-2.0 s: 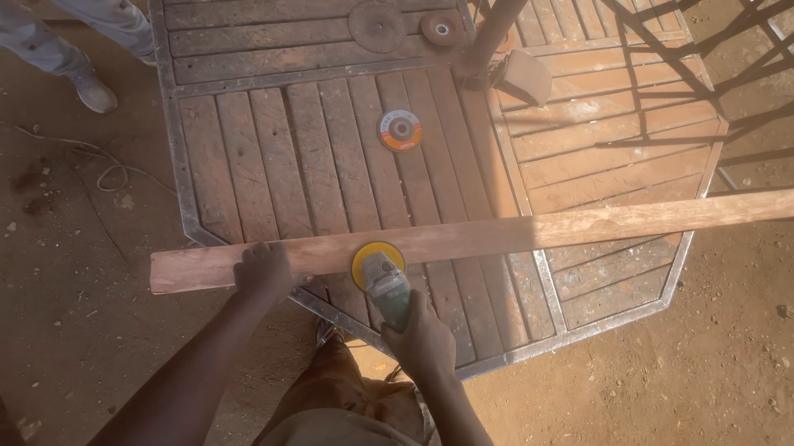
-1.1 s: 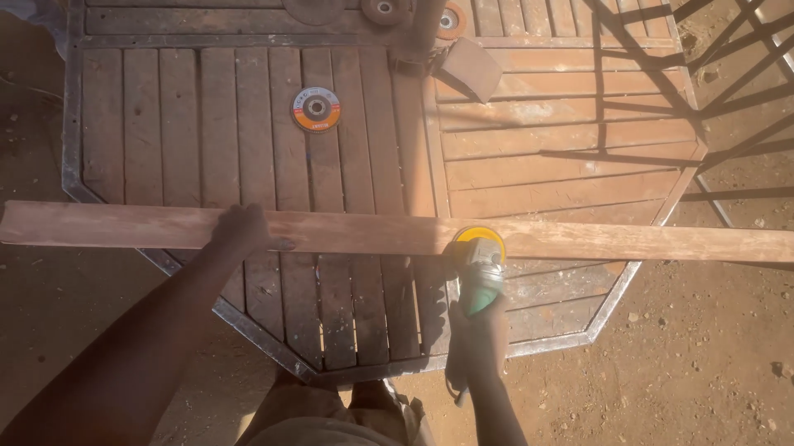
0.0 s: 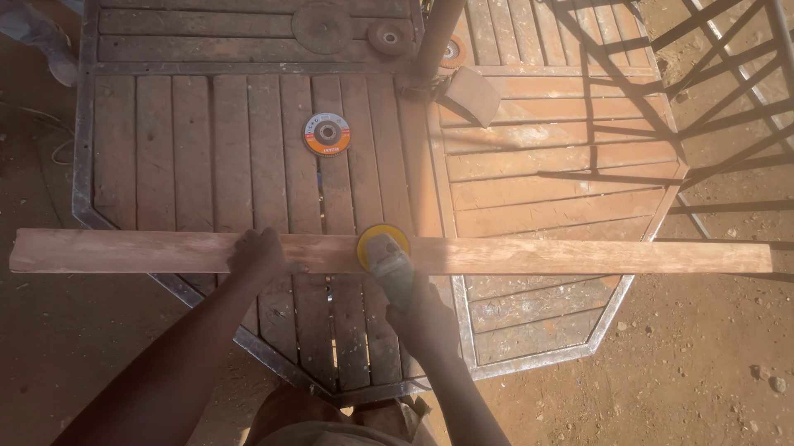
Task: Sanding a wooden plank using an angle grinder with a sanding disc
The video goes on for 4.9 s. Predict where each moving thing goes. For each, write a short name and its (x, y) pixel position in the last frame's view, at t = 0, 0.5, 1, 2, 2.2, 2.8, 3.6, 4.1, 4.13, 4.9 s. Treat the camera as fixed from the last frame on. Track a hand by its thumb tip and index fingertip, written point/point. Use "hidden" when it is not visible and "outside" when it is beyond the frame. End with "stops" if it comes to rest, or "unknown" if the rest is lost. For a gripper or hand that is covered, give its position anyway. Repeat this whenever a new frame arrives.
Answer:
green angle grinder with yellow sanding disc: (393, 273) (533, 279) (441, 269) (528, 292) (616, 295) (522, 304) (525, 287) (637, 273) (620, 269) (711, 286)
long wooden plank: (395, 255) (387, 255) (390, 260) (414, 259) (415, 258) (414, 260) (413, 257) (411, 258) (412, 256) (422, 259)
left hand: (279, 266)/(267, 244) (275, 262)/(268, 246) (282, 260)/(267, 246) (405, 265)/(364, 237) (406, 265)/(366, 239) (405, 267)/(364, 245) (406, 266)/(366, 247) (402, 260)/(384, 245) (400, 260)/(391, 246) (458, 264)/(422, 244)
right hand: (403, 307)/(411, 290) (504, 303)/(527, 306) (439, 305)/(450, 279) (530, 327)/(551, 310) (598, 322)/(621, 319) (523, 338)/(543, 325) (524, 323)/(543, 309) (616, 296)/(639, 297) (603, 296)/(625, 294) (681, 301)/(705, 306)

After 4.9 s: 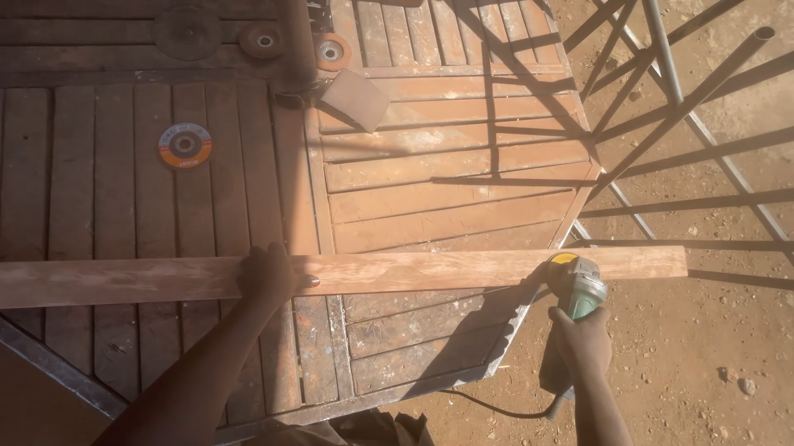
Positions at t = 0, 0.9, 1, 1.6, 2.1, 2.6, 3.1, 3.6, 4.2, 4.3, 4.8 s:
green angle grinder with yellow sanding disc: (582, 294) (549, 296) (474, 302) (571, 305) (488, 299) (441, 307) (556, 291) (464, 276) (451, 287) (451, 292) (511, 294)
long wooden plank: (275, 276) (270, 274) (269, 277) (269, 274) (217, 284) (197, 277) (209, 271) (211, 271) (218, 271) stops
left hand: (318, 280)/(278, 259) (315, 282)/(278, 261) (314, 282)/(277, 262) (327, 295)/(309, 242) (270, 303)/(277, 274) (273, 237)/(269, 258) (324, 230)/(317, 248) stops
right hand: (550, 311)/(579, 315) (521, 322)/(548, 324) (461, 340)/(488, 326) (541, 325)/(569, 330) (475, 335)/(504, 322) (430, 346)/(458, 330) (525, 314)/(550, 319) (454, 312)/(478, 298) (447, 323)/(471, 308) (450, 329)/(474, 308) (488, 321)/(515, 321)

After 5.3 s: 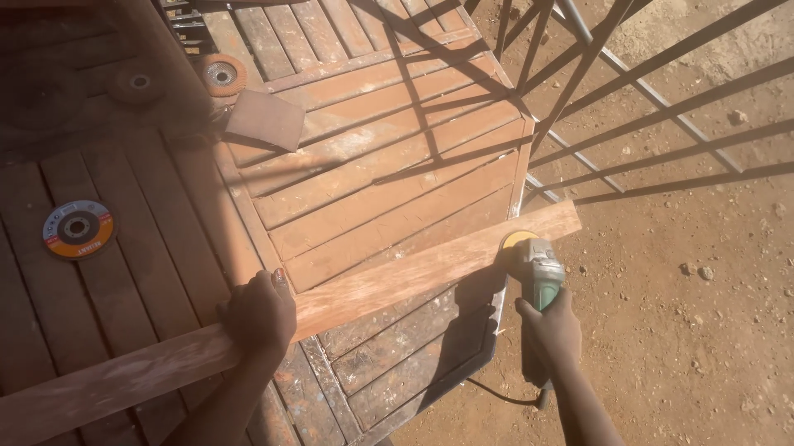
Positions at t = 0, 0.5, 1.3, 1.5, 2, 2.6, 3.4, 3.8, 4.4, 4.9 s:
green angle grinder with yellow sanding disc: (540, 275) (453, 290) (513, 293) (552, 272) (575, 260) (632, 251) (636, 256) (534, 272) (607, 226) (552, 241)
long wooden plank: (159, 367) (180, 359) (294, 319) (290, 321) (293, 319) (294, 319) (298, 314) (300, 314) stops
left hand: (272, 274)/(273, 294) (276, 279)/(277, 298) (405, 245)/(394, 258) (405, 245)/(394, 259) stops
right hand: (517, 303)/(545, 301) (462, 333)/(478, 304) (524, 326)/(536, 299) (554, 304)/(571, 282) (570, 291)/(589, 282) (615, 272)/(639, 272) (623, 278)/(647, 278) (548, 307)/(558, 287) (593, 253)/(616, 244) (557, 272)/(572, 254)

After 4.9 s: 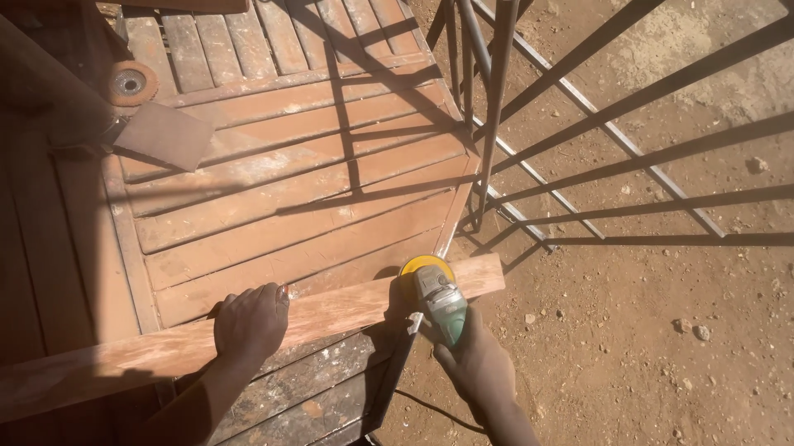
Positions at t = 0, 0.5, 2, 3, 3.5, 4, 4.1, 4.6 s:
green angle grinder with yellow sanding disc: (442, 304) (526, 286) (483, 293) (336, 332) (310, 331) (517, 306) (483, 304) (137, 384)
long wooden plank: (114, 368) (113, 367) (105, 371) outside outside outside outside outside
left hand: (283, 291)/(275, 307) (283, 293)/(275, 301) (277, 287)/(271, 299) (36, 340)/(43, 356) (29, 347)/(43, 351) (39, 347)/(57, 347) (37, 345)/(54, 345) outside
right hand: (439, 343)/(463, 322) (503, 317)/(534, 314) (464, 324)/(493, 318) (312, 374)/(350, 356) (300, 377)/(331, 361) (487, 329)/(519, 336) (456, 332)/(491, 335) (120, 441)/(158, 416)

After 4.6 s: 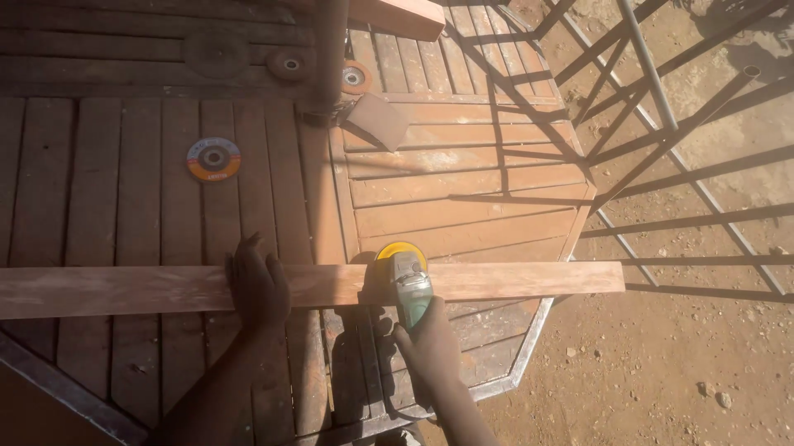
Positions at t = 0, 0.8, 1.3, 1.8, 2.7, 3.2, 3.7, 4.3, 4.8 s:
green angle grinder with yellow sanding disc: (412, 289) (600, 300) (435, 281) (253, 298) (274, 318) (413, 305) (12, 299) (34, 314) outside
long wooden plank: (230, 289) (236, 291) (223, 286) (208, 289) (227, 292) (239, 289) (175, 283) (170, 286) (177, 291)
left hand: (264, 259)/(255, 240) (188, 262)/(164, 254) (180, 263)/(164, 256) (37, 285)/outside (44, 283)/outside (53, 276)/(14, 260) outside outside outside
right hand: (399, 328)/(423, 316) (573, 319)/(603, 326) (414, 313)/(439, 312) (245, 341)/(266, 324) (273, 366)/(295, 348) (377, 332)/(407, 338) outside/(24, 336) outside/(38, 358) outside

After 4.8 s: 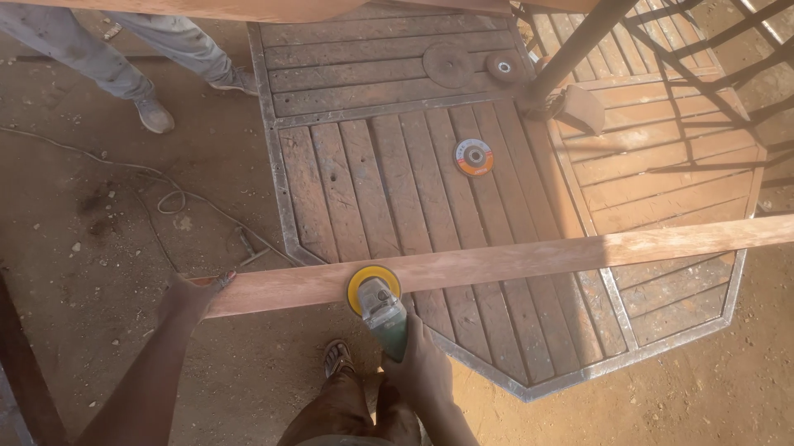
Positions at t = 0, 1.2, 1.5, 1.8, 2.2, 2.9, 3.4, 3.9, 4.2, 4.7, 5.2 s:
green angle grinder with yellow sanding disc: (383, 313) (490, 277) (544, 267) (422, 269) (224, 302) (206, 301) (257, 315) (222, 338) (211, 338) (357, 329) (299, 315)
long wooden plank: (515, 260) (516, 264) (519, 259) (509, 262) (470, 274) (437, 275) (451, 267) (457, 267) (459, 269) (457, 271) (480, 268)
left hand: (233, 272)/(185, 280) (204, 282)/(212, 287) (203, 281)/(210, 290) (178, 281)/(211, 293) (132, 288)/(207, 292) (130, 287)/(207, 293) (137, 285)/(206, 290) (137, 285)/(205, 291) (133, 288)/(203, 294) (177, 285)/(211, 295) (189, 277)/(214, 290)
right hand: (393, 355)/(409, 326) (475, 308)/(504, 301) (518, 292)/(557, 290) (405, 303)/(436, 299) (223, 347)/(253, 322) (196, 343)/(227, 326) (237, 358)/(269, 346) (214, 386)/(248, 355) (205, 390)/(236, 361) (326, 356)/(357, 360) (295, 360)/(319, 341)

